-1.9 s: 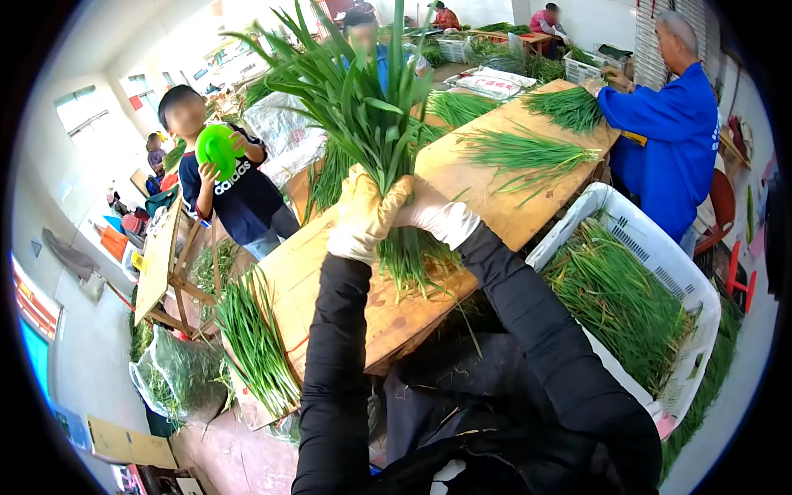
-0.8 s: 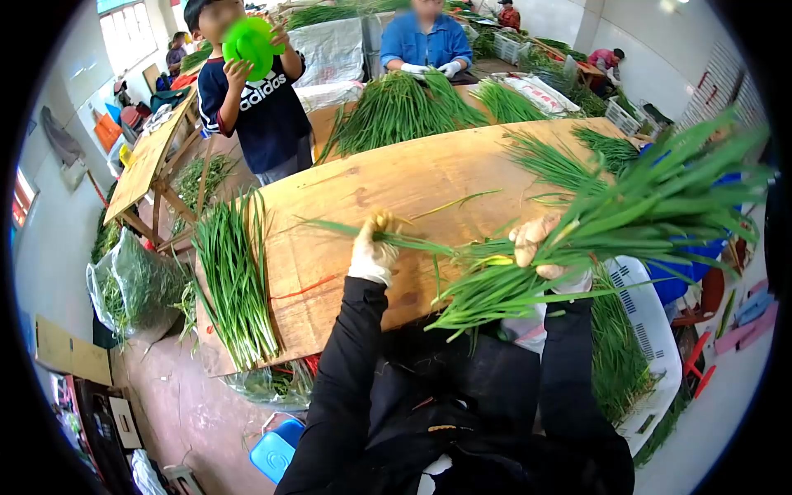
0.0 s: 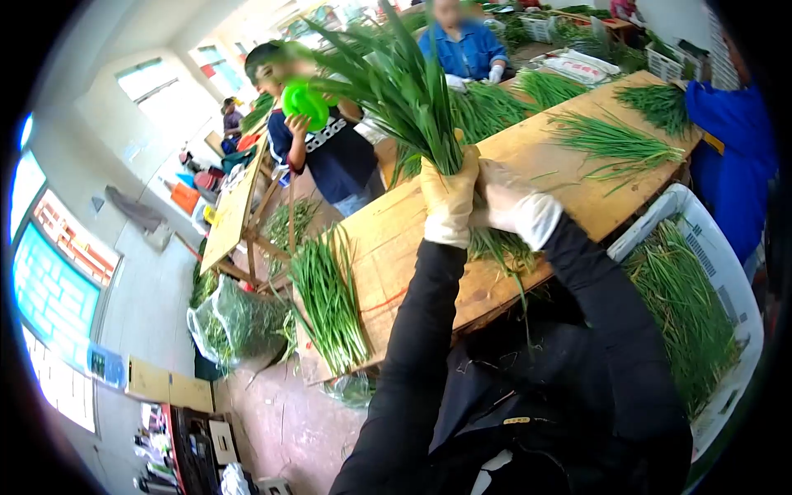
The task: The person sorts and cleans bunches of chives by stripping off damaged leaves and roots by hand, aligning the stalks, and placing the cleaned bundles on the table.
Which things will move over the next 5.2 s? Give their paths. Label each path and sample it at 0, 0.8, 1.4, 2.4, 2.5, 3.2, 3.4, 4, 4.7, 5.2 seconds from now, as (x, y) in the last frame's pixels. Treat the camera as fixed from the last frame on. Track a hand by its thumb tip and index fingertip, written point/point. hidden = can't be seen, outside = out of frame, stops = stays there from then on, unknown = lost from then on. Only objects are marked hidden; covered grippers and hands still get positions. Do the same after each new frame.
bunch of green chives: (439, 136) (447, 131) (457, 114) (493, 144) (511, 151) (666, 254) (707, 283) (681, 354) (669, 362) (669, 352)
left hand: (473, 151)/(459, 135) (467, 128)/(460, 117) (488, 114)/(470, 102) (512, 140)/(482, 98) (536, 166)/(486, 99) (574, 332)/(577, 321) (535, 342)/(549, 348) (514, 326)/(524, 326) (559, 365)/(580, 347) (547, 366)/(581, 349)
right hand: (472, 205)/(472, 176) (546, 284)/(486, 328) (488, 231)/(513, 114) (483, 136)/(471, 110) (488, 139)/(473, 108) (741, 144)/(708, 88) unknown

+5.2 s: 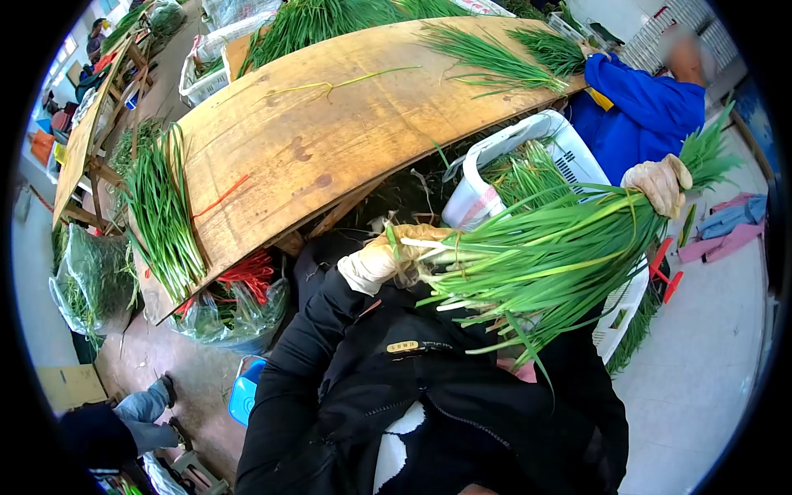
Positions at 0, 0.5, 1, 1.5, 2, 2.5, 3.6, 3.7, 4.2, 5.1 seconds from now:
bunch of green chives: (569, 241) (589, 234) (549, 200) (550, 206) (535, 203) (540, 202) (549, 219) (554, 229) (557, 245) (559, 241)
left hand: (421, 248)/(457, 233) (373, 284)/(378, 263) (416, 235)/(424, 240) (371, 257)/(375, 257) (447, 270)/(426, 239) (434, 244)/(465, 226) (420, 259)/(422, 258) (406, 257)/(412, 248) (433, 225)/(438, 229) (454, 269)/(463, 251)
right hand: (683, 216)/(684, 206) (687, 195)/(687, 189) (635, 136)/(623, 115) (627, 149)/(617, 129) (627, 150)/(623, 144) (622, 148)/(617, 136) (640, 164)/(637, 149) (650, 172)/(649, 153) (656, 198)/(658, 179) (651, 194)/(652, 174)

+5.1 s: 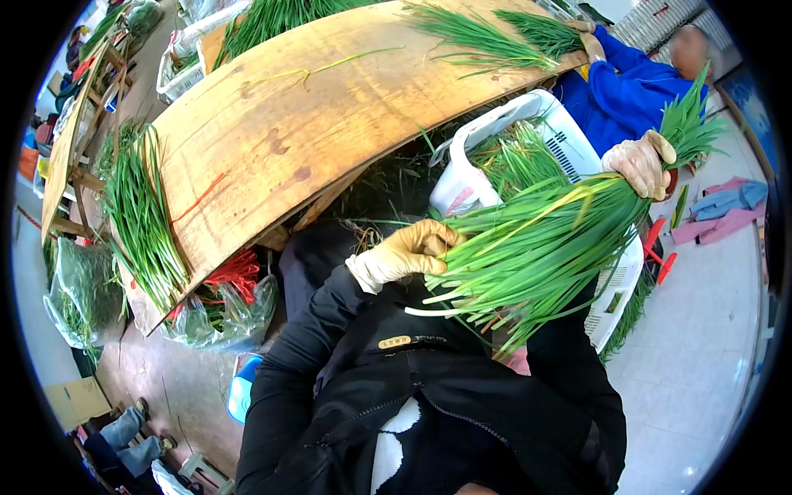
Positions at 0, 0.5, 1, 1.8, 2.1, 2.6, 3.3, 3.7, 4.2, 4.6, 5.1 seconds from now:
bunch of green chives: (557, 235) (554, 229) (524, 180) (490, 145) (484, 144) (491, 118) (503, 131) (528, 161) (541, 188) (558, 192) (565, 236)
long yellowed chive leaf: (349, 58) (349, 58) (349, 58) (349, 58) (349, 58) (349, 58) (349, 58) (349, 58) (343, 65) (413, 91) (413, 91)
left hand: (444, 265)/(453, 244) (377, 220)/(383, 220) (399, 235)/(438, 221) (446, 259)/(428, 212) (441, 223)/(441, 221) (473, 292)/(466, 222) (376, 256)/(343, 211) (356, 261)/(356, 259) (304, 72)/(284, 52) (390, 241)/(404, 213) (425, 234)/(431, 228)
right hand: (657, 187)/(659, 166) (664, 180)/(661, 155) (600, 112)/(586, 95) (562, 105)/(556, 103) (552, 85)/(552, 88) (577, 74)/(564, 74) (594, 79)/(589, 68) (624, 90)/(615, 71) (604, 151)/(597, 123) (657, 166)/(657, 144) (674, 184)/(674, 160)

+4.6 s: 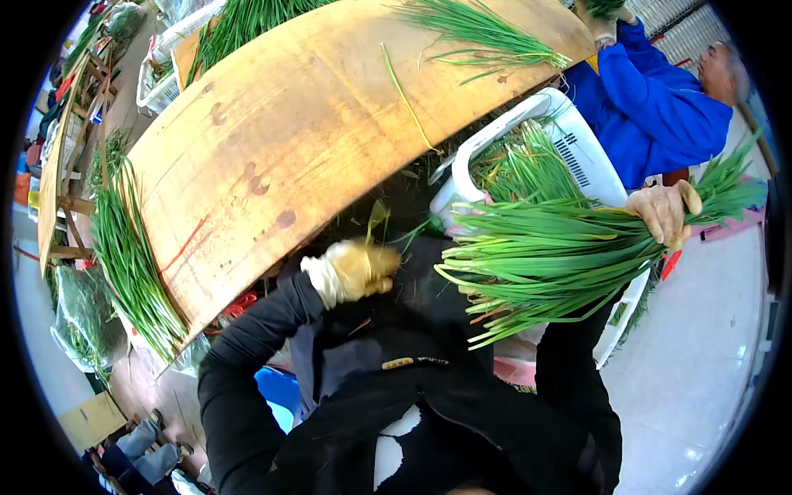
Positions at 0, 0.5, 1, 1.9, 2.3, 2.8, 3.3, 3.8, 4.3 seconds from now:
bunch of green chives: (575, 251) (577, 309) (582, 273) (552, 268) (564, 273) (550, 272) (557, 256) (557, 275) (541, 280)
left hand: (387, 286)/(401, 253) (425, 274)/(431, 266) (394, 288)/(379, 206) (419, 364)/(441, 327) (428, 338)/(433, 309) (426, 336)/(435, 332) (418, 337)/(425, 296) (426, 321)/(442, 310) (454, 330)/(460, 297)
right hand: (688, 235)/(694, 213) (703, 270)/(710, 248) (695, 208)/(681, 142) (672, 211)/(671, 184) (668, 226)/(670, 188) (660, 219)/(658, 190) (687, 217)/(691, 197) (662, 232)/(664, 208) (645, 232)/(646, 202)

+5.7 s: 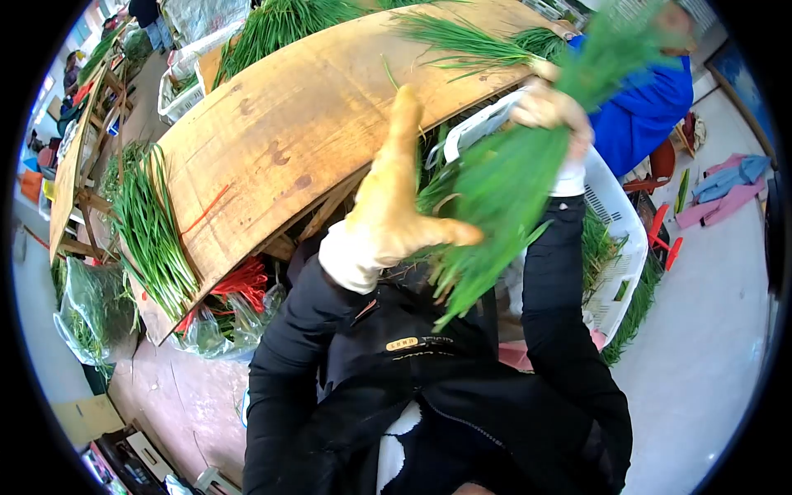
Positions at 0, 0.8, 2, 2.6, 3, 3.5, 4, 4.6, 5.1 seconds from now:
bunch of green chives: (526, 167) (302, 157) (287, 193) (250, 211) (233, 216) (158, 220) (149, 212) (273, 152) (264, 188)
left hand: (473, 242)/(404, 94) (213, 113)/(217, 79) (177, 179)/(182, 154) (141, 207)/(142, 199) (131, 209)/(143, 188) (125, 201)/(135, 182) (85, 218)/(91, 198) (136, 178)/(140, 165) (134, 189)/(138, 187)
right hand: (568, 103)/(544, 71) (480, 123)/(456, 107) (419, 161)/(423, 176) (452, 181)/(447, 177) (352, 235)/(331, 184) (341, 195)/(348, 190) (432, 252)/(414, 225) (449, 140)/(419, 115) (417, 262)/(404, 250)

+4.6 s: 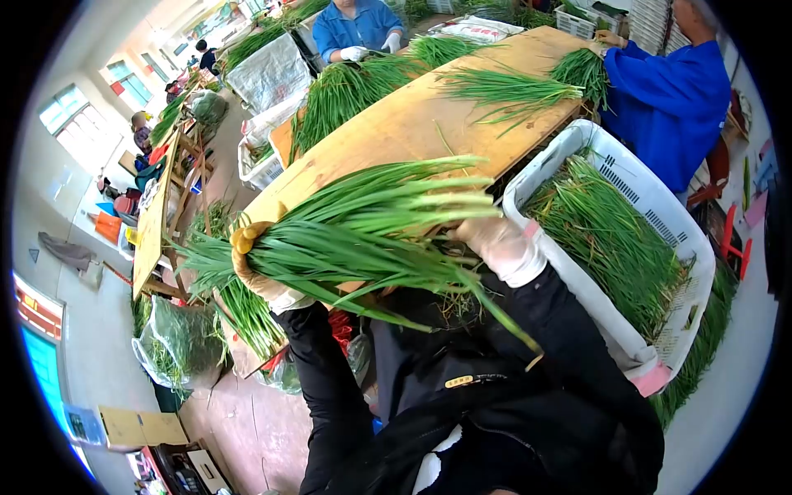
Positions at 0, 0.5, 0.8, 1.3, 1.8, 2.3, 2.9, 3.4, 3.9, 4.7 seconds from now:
bunch of green chives: (340, 235) (339, 259) (339, 274) (339, 250) (360, 224) (369, 223) (353, 226) (346, 229) (337, 231) (316, 221)
left hand: (234, 255)/(236, 246) (231, 259)/(234, 259) (234, 260)/(238, 258) (238, 234)/(241, 230) (266, 183)/(291, 156) (266, 188)/(276, 177) (254, 191)/(261, 179) (253, 195)/(259, 181) (229, 202)/(238, 190) (207, 213)/(207, 193)
right hand: (475, 214)/(451, 194) (467, 316)/(455, 306) (512, 273)/(504, 277) (499, 314)/(493, 266) (487, 201)/(467, 205) (551, 257)/(528, 263) (463, 248)/(456, 231) (432, 278)/(429, 254) (510, 240)/(494, 255) (476, 257)/(468, 253)

